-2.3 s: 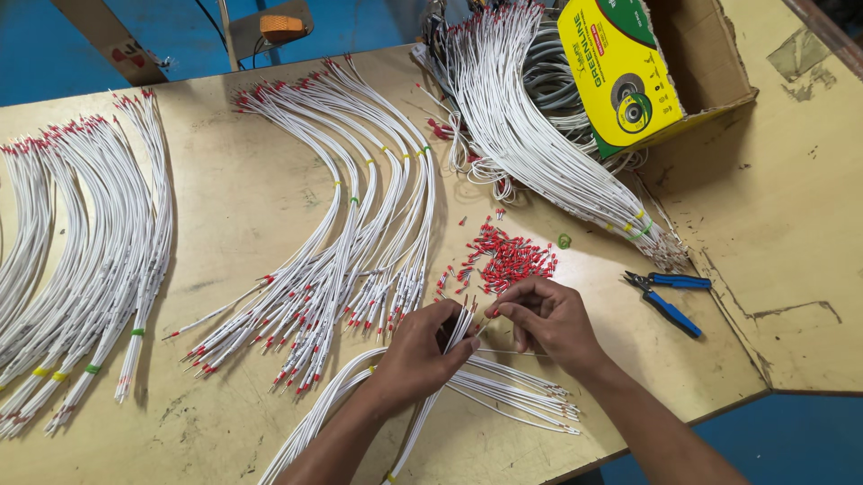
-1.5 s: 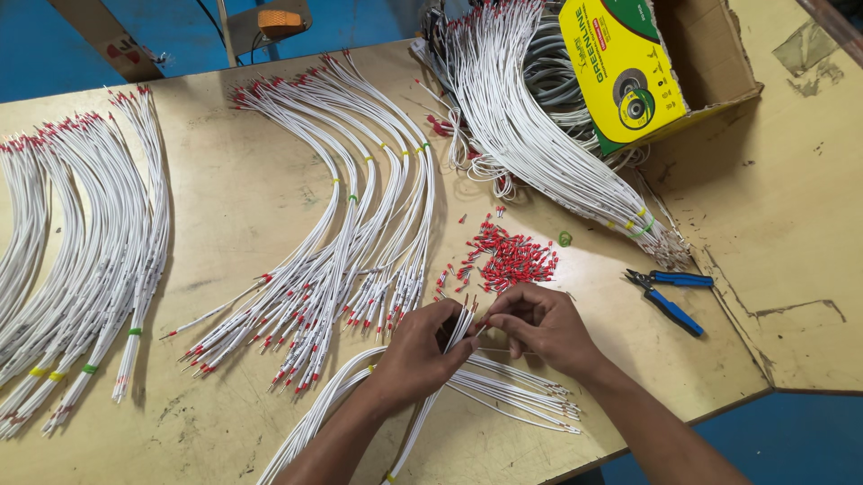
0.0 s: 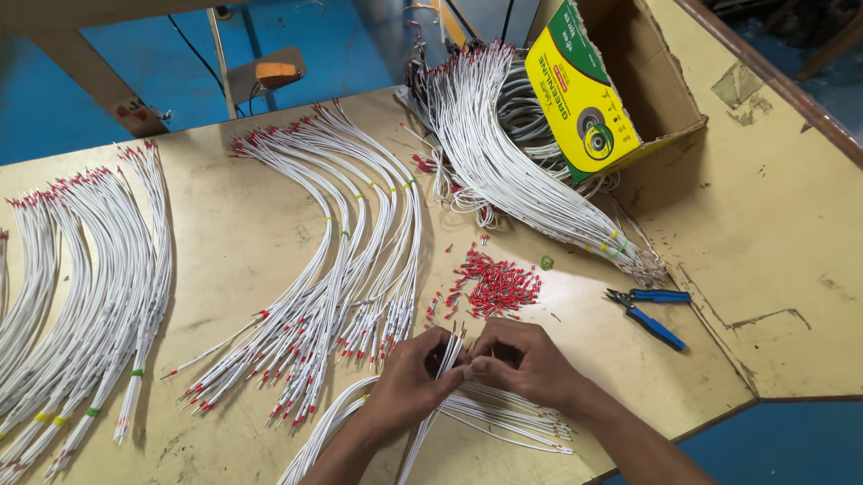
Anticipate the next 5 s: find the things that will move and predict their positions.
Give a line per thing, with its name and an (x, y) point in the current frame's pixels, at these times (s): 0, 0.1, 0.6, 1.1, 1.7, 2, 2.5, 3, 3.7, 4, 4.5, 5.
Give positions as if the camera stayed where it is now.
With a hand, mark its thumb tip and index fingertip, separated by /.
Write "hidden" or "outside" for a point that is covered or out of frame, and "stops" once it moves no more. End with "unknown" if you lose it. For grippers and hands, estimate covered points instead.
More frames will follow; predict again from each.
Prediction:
bundle of white wires with yellow band: (423, 427) (423, 430) (424, 433) (421, 437) (421, 439) stops
right hand: (473, 367)/(477, 364) (474, 366)/(480, 364) (498, 332)/(502, 331) (490, 359)/(486, 348) (489, 361)/(485, 347) (491, 359)/(497, 357) (488, 366)/(483, 347) (489, 353)/(501, 355) (487, 359)/(488, 352) (490, 356)/(500, 357) (496, 356)/(503, 358) (525, 317)/(531, 317)

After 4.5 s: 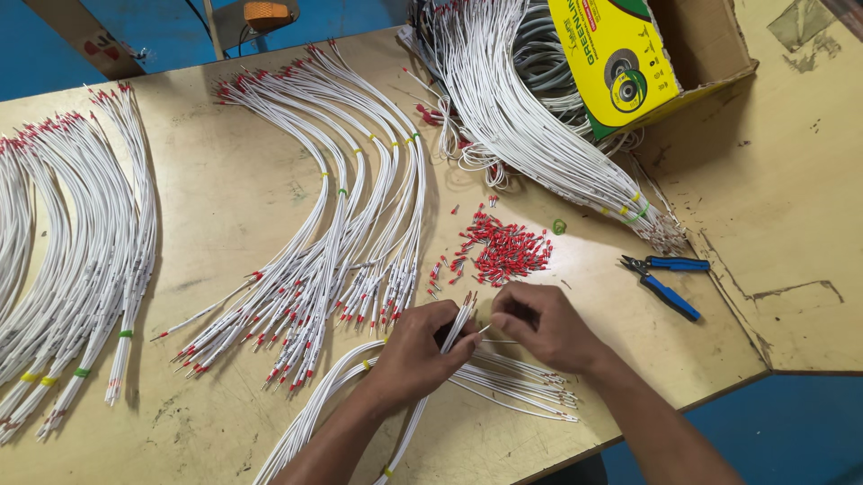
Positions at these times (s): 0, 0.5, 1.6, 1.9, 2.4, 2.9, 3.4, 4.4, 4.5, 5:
small red wire ferrule: hidden hidden (492, 302) (486, 307) (483, 314) (480, 319) (478, 319) (479, 317) (478, 317) hidden
left hand: (475, 342)/(464, 338) (474, 335)/(464, 337) (473, 334)/(462, 335) (474, 335)/(462, 334) (475, 333)/(460, 332) (476, 336)/(463, 333) (468, 327)/(462, 320) stops
right hand: (501, 321)/(507, 322) (532, 282)/(538, 282) (503, 299)/(496, 289) (500, 303)/(498, 297) (498, 311)/(496, 303) (490, 320)/(488, 306) (512, 290)/(517, 280) (504, 294)/(511, 289) (506, 289)/(511, 288) (502, 299)/(496, 286)

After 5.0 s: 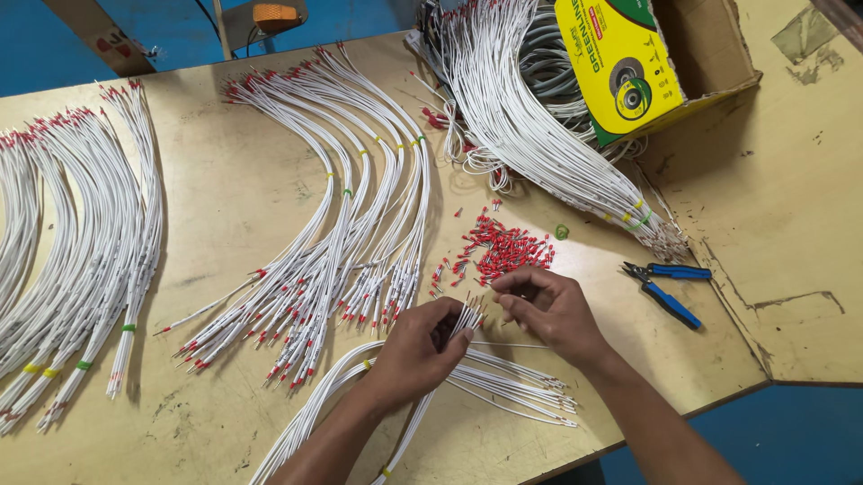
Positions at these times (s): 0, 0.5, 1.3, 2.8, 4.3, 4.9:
small red wire ferrule: (494, 295) (492, 300) (488, 321) (490, 306) stops
right hand: (503, 303)/(497, 290) (503, 303)/(496, 293) (497, 325)/(497, 319) (502, 306)/(498, 295) stops

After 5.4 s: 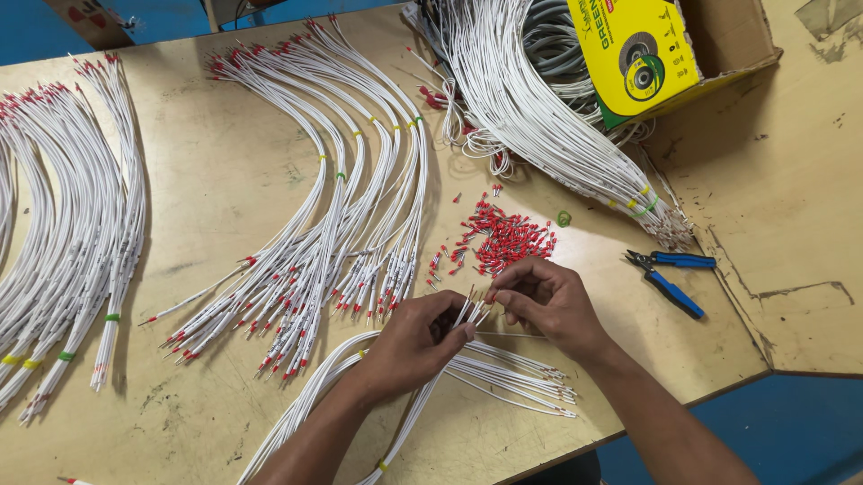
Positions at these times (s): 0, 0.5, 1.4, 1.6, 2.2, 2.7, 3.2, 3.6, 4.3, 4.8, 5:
bundle of white wires with yellow band: (419, 399) (420, 400) (420, 397) (419, 396) (424, 393) (421, 397) (429, 388) (432, 385) (433, 384) (426, 392) (427, 391)
left hand: (474, 331)/(466, 327) (473, 331)/(466, 324) (480, 337)/(456, 334) (482, 332)/(459, 337) (481, 320)/(475, 333) (483, 322)/(478, 323) (482, 315)/(482, 326) (485, 316)/(483, 323) (484, 311)/(481, 324) (486, 318)/(477, 319) (485, 318)/(477, 316)
right hand: (500, 298)/(498, 286) (505, 289)/(501, 280) (496, 314)/(503, 312) (506, 310)/(512, 312) (501, 304)/(499, 298) (515, 285)/(527, 309) (522, 316)/(503, 302) (526, 291)/(539, 303) (536, 313)/(510, 297) (511, 282)/(536, 301) (526, 261)/(551, 287)

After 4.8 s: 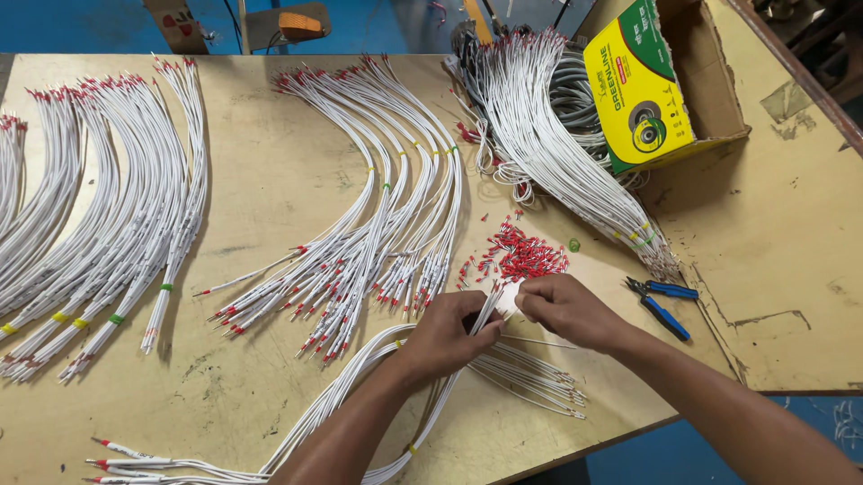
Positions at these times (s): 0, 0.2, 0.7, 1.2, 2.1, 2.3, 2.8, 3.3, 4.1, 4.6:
small red wire ferrule: hidden hidden hidden hidden (502, 290) (500, 297) (492, 310) (487, 321) stops
left hand: (501, 328)/(490, 330) (499, 328)/(490, 327) (498, 326)/(488, 325) (495, 325)/(488, 323) (488, 330)/(485, 324) (486, 328)/(485, 323) (483, 332)/(481, 326) (483, 332)/(475, 325) (481, 325)/(479, 324) (481, 327)/(471, 320)
right hand: (519, 301)/(541, 320) (534, 283)/(553, 308) (539, 306)/(546, 301) (519, 303)/(526, 291) (512, 292)/(506, 285) (514, 294)/(503, 290) (505, 308)/(496, 300) (496, 321)/(490, 308) (530, 299)/(537, 295) (532, 302)/(539, 300)

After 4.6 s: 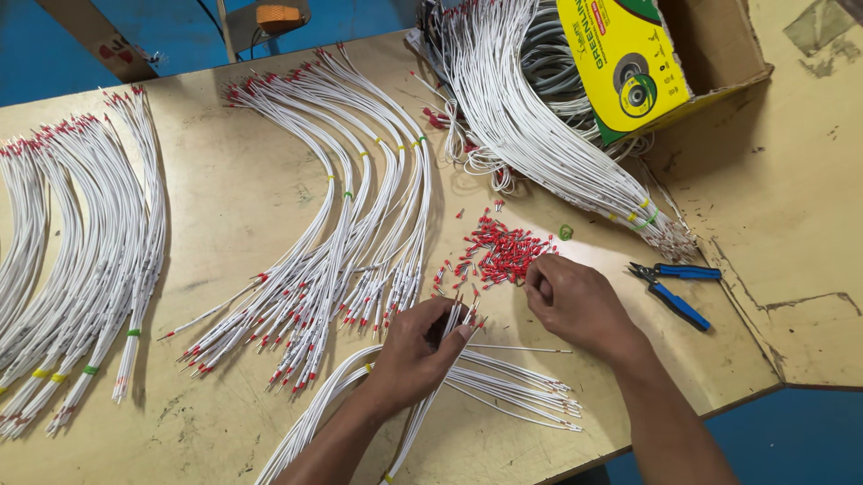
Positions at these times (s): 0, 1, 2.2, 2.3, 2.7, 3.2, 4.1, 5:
right hand: (529, 293)/(537, 290) (493, 307)/(490, 301) (511, 284)/(513, 279) (521, 272)/(526, 269) (508, 284)/(522, 279) (515, 285)/(521, 279) (501, 291)/(493, 286) (501, 299)/(496, 294)

